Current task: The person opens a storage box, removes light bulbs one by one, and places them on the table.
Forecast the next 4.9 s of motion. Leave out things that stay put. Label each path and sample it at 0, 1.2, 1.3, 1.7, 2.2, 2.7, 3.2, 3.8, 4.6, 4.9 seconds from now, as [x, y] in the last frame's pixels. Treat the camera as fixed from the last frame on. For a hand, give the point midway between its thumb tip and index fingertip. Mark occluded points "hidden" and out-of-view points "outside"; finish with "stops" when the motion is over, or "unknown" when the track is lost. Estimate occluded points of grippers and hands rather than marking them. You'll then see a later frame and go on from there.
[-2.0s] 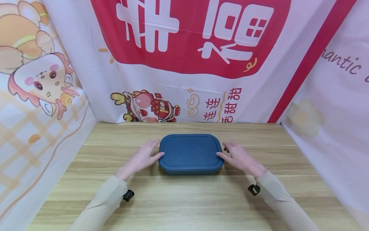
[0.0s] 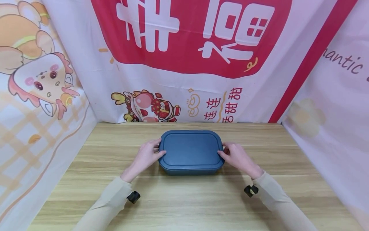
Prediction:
dark blue box lid: [191, 150] [175, 150] [173, 150] [164, 150] [150, 151] [137, 150] [123, 151] [113, 154] [111, 162] [111, 163]
left hand: [161, 144] [144, 144] [142, 144] [133, 144] [119, 146] [107, 144] [91, 145] [81, 147] [81, 156] [81, 157]
right hand: [216, 150] [203, 151] [201, 150] [192, 151] [179, 152] [167, 150] [153, 151] [142, 154] [138, 167] [138, 169]

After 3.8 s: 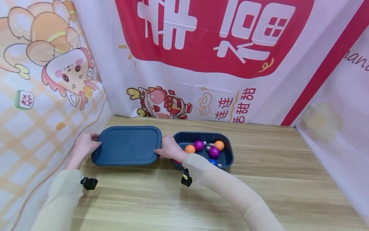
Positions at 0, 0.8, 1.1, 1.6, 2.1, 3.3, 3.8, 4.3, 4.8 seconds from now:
dark blue box lid: [127, 146] [125, 154] [125, 155] stops
left hand: [98, 138] [98, 146] [98, 147] [99, 148] [100, 150] [119, 135] [139, 137] [158, 142] [165, 146]
right hand: [154, 148] [150, 160] [150, 162] [151, 164] [150, 164] [149, 147] [164, 146] [180, 146] [192, 146]

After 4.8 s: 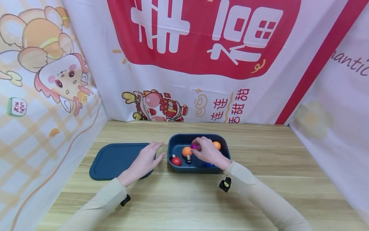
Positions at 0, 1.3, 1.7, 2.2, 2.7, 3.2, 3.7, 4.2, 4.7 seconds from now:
purple light bulb: hidden [209, 152] [210, 152] [209, 153] [212, 149] [218, 147] [228, 143] [239, 145] [242, 149]
left hand: [162, 148] [169, 153] stops
right hand: [189, 147] [206, 151] [206, 153] [206, 153] [209, 149] [215, 147] [225, 143] [235, 145] [240, 149]

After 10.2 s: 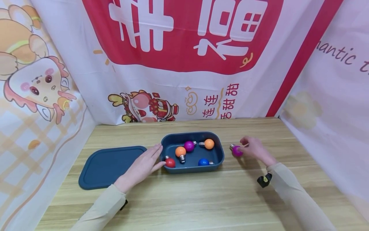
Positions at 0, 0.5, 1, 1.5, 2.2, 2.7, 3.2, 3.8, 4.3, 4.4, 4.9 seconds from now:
blue light bulb: [204, 162] [204, 162] [204, 162] [204, 162] [204, 162] [203, 161] [202, 161] [204, 155] [210, 145] [212, 143] [221, 139]
right hand: [235, 145] [232, 139] [221, 141] [209, 148] [202, 157] [200, 158] [199, 159] [200, 154] [206, 145] [207, 143] [217, 137]

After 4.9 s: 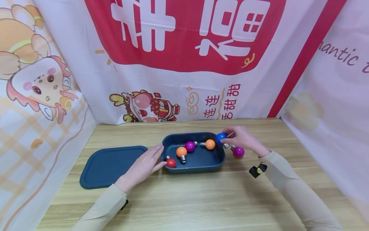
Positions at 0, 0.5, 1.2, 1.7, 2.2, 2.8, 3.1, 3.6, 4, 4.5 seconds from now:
blue light bulb: [222, 139] [231, 137] [241, 137] [244, 140] [245, 143] stops
right hand: [218, 137] [227, 135] [237, 135] [241, 138] [242, 142] stops

